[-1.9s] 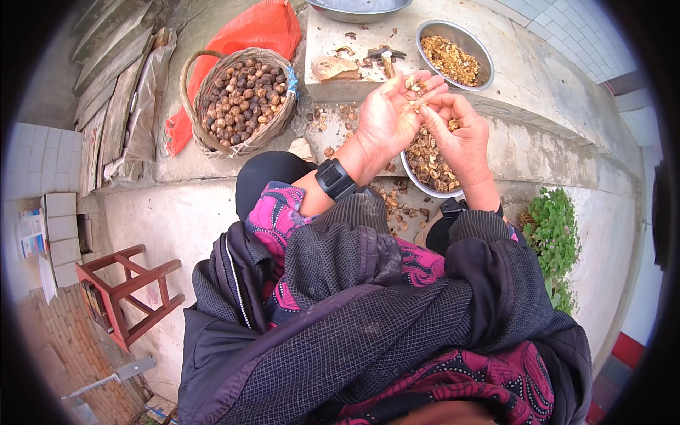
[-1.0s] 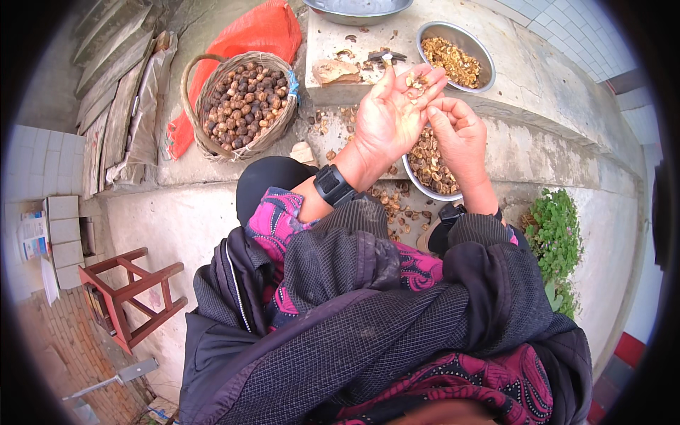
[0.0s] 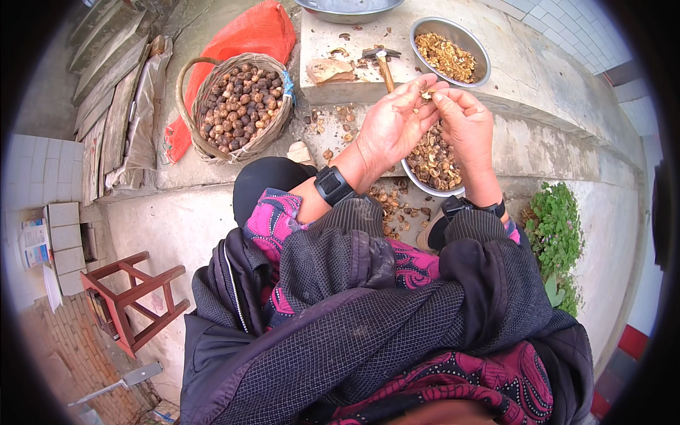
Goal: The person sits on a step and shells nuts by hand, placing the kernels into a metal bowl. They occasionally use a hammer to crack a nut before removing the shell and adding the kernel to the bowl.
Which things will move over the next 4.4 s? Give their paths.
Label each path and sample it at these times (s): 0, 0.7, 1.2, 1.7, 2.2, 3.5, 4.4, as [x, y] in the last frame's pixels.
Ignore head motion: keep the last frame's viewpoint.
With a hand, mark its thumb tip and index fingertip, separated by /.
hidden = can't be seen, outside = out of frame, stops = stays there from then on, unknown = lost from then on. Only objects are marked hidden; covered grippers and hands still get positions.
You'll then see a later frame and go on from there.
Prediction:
handful of walnut shell fragments: [423, 98] [417, 94] [418, 98] [421, 138] hidden hidden hidden
golden walnut kernel pieces: hidden hidden [468, 87] [491, 49] hidden hidden hidden
cracked walnut with loose shell: hidden hidden hidden hidden hidden [434, 106] [420, 123]
left hand: [412, 82]/[434, 78] [403, 78]/[429, 78] [403, 81]/[436, 79] [428, 123]/[436, 134] [421, 148]/[420, 150] [405, 94]/[418, 107] [415, 96]/[435, 101]
right hand: [439, 96]/[434, 92] [432, 98]/[431, 92] [475, 86]/[463, 87] [501, 31]/[482, 30] [467, 140]/[465, 141] [433, 113]/[434, 102] [431, 121]/[432, 106]

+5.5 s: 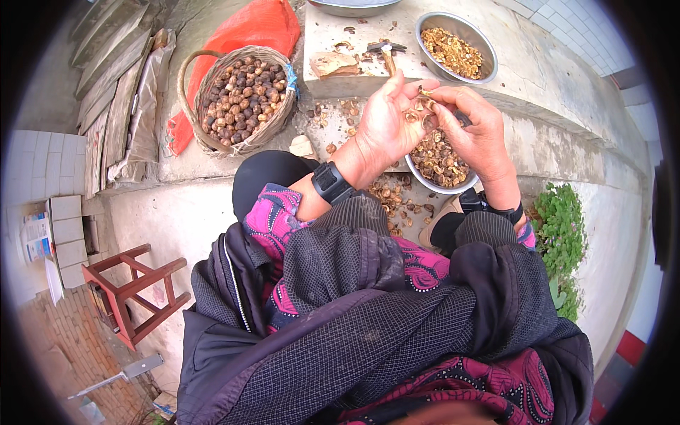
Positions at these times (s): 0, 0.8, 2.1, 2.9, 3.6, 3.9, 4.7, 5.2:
cracked walnut with loose shell: [422, 103] [435, 97] [430, 93] [432, 98] [428, 94] [427, 100] hidden hidden
left hand: [394, 70]/[438, 81] [422, 90]/[437, 91] [423, 90]/[435, 90] [425, 93]/[432, 92] [423, 91]/[430, 90] [424, 98]/[428, 96] [427, 151]/[421, 153] [419, 137]/[415, 143]
right hand: [439, 109]/[437, 96] [445, 102]/[441, 90] [459, 89]/[443, 87] [439, 101]/[434, 99] [438, 96]/[430, 98] [434, 95]/[423, 104] [448, 137]/[447, 137] [426, 139]/[435, 138]

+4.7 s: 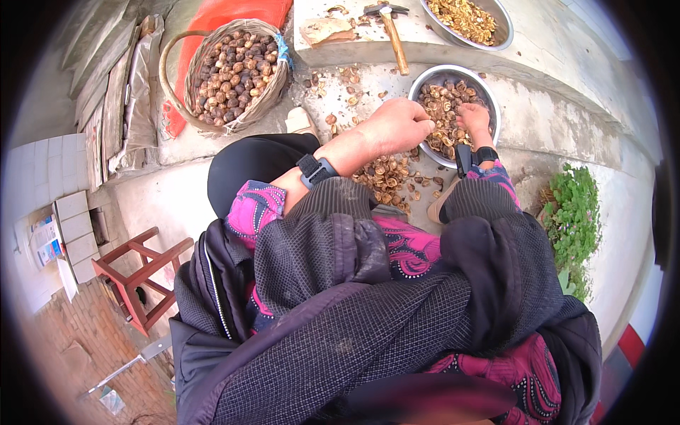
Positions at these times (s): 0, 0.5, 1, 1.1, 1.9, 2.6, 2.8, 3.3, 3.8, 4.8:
small walnut shell piece: hidden hidden [458, 78] [441, 68] hidden hidden hidden hidden hidden hidden
dark cracked walnut: hidden hidden hidden hidden hidden [432, 80] [412, 64] [418, 58] [415, 60] hidden
left hand: [432, 127]/[426, 128] [423, 110]/[419, 116] [405, 73]/[418, 89] [399, 63]/[419, 82] [412, 105]/[415, 119] [408, 79]/[412, 87] [398, 60]/[408, 62] [400, 54]/[416, 57] [408, 63]/[415, 57] [407, 102]/[393, 103]
right hand: [459, 106]/[458, 106] [436, 107]/[445, 106] [457, 80]/[456, 77] [445, 73]/[442, 66] [445, 101]/[446, 99] [429, 80]/[435, 74] [416, 76]/[417, 56] [416, 73]/[420, 45] [421, 69]/[414, 46] [439, 109]/[442, 105]

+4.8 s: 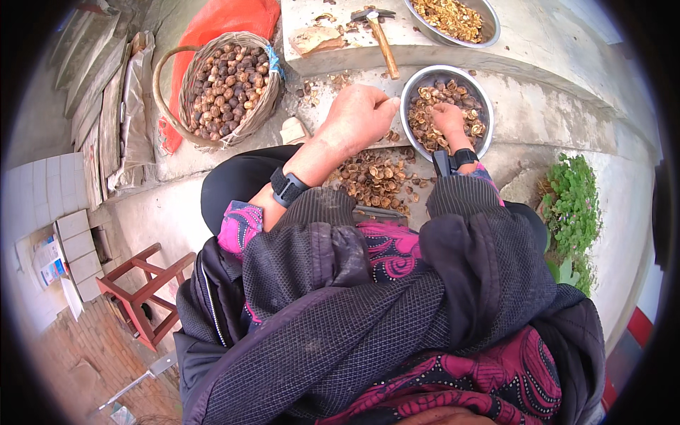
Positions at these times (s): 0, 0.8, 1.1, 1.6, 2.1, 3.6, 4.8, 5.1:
partly shelled walnut with golden kernel: hidden [425, 81] [394, 67] [398, 70] [400, 75] [385, 78] [349, 47] [352, 52]
left hand: [398, 107]/[385, 108] [397, 81]/[400, 93] [374, 53]/[390, 66] [387, 55]/[398, 62] [392, 60]/[399, 67] [381, 62]/[386, 68] [335, 44]/[352, 39] [340, 47]/[354, 46]
right hand: [431, 110]/[434, 106] [425, 86]/[426, 80] [410, 80]/[402, 62] [404, 81]/[403, 55] [406, 70]/[408, 73] [389, 67]/[389, 77] [356, 54]/[352, 42] [362, 61]/[356, 47]

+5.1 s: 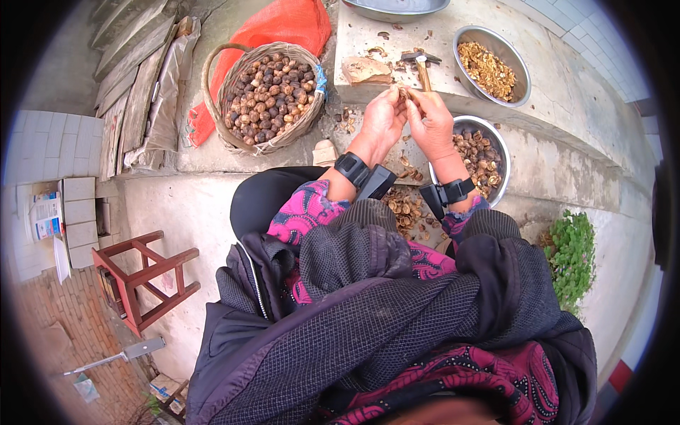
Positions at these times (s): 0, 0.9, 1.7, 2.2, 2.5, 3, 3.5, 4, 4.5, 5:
small hammer with wooden handle: [423, 74] [424, 80] [378, 66] [376, 70] [378, 66] [381, 61] [410, 65] [425, 80] [428, 92] [428, 92]
partly shelled walnut with golden kernel: [404, 92] [355, 66] [357, 67] [357, 69] [357, 66] [357, 67] [351, 67] [377, 58] [422, 85] [436, 113]
left hand: [393, 85]/[405, 88] [361, 70]/[357, 61] [360, 72]/[357, 63] [360, 71]/[356, 64] [360, 72]/[356, 66] [361, 73]/[356, 65] [357, 69]/[351, 61] [370, 50]/[381, 49] [406, 69]/[421, 65] [434, 87]/[446, 86]
right hand: [411, 104]/[409, 89] [419, 84]/[423, 89] [386, 89]/[384, 60] [383, 91]/[382, 63] [386, 89]/[385, 61] [388, 84]/[388, 57] [408, 77]/[413, 59] [420, 76]/[422, 66] [439, 91]/[433, 78] [460, 114]/[457, 102]

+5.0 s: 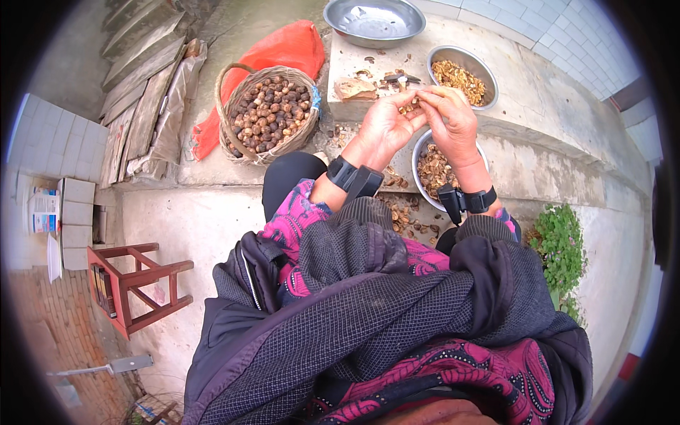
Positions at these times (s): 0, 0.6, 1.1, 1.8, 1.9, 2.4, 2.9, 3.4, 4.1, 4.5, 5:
partly shelled walnut with golden kernel: [409, 106] [402, 105] [413, 119] [423, 112] [423, 112] [423, 110] [420, 113] [419, 114] [418, 115] [415, 119] [413, 119]
left hand: [407, 88]/[416, 87] [398, 93]/[410, 93] [411, 104]/[425, 106] [417, 104]/[426, 103] [417, 104]/[426, 103] [417, 102]/[426, 100] [414, 103]/[423, 102] [413, 104]/[423, 103] [412, 103]/[422, 102] [411, 104]/[421, 107] [407, 101]/[417, 106]
right hand: [427, 103]/[423, 93] [434, 110]/[429, 100] [427, 120]/[422, 106] [434, 111]/[433, 104] [434, 110]/[432, 104] [431, 107]/[431, 99] [428, 111]/[427, 101] [426, 111]/[429, 104] [427, 108]/[428, 101] [450, 90]/[450, 81] [470, 59]/[475, 48]

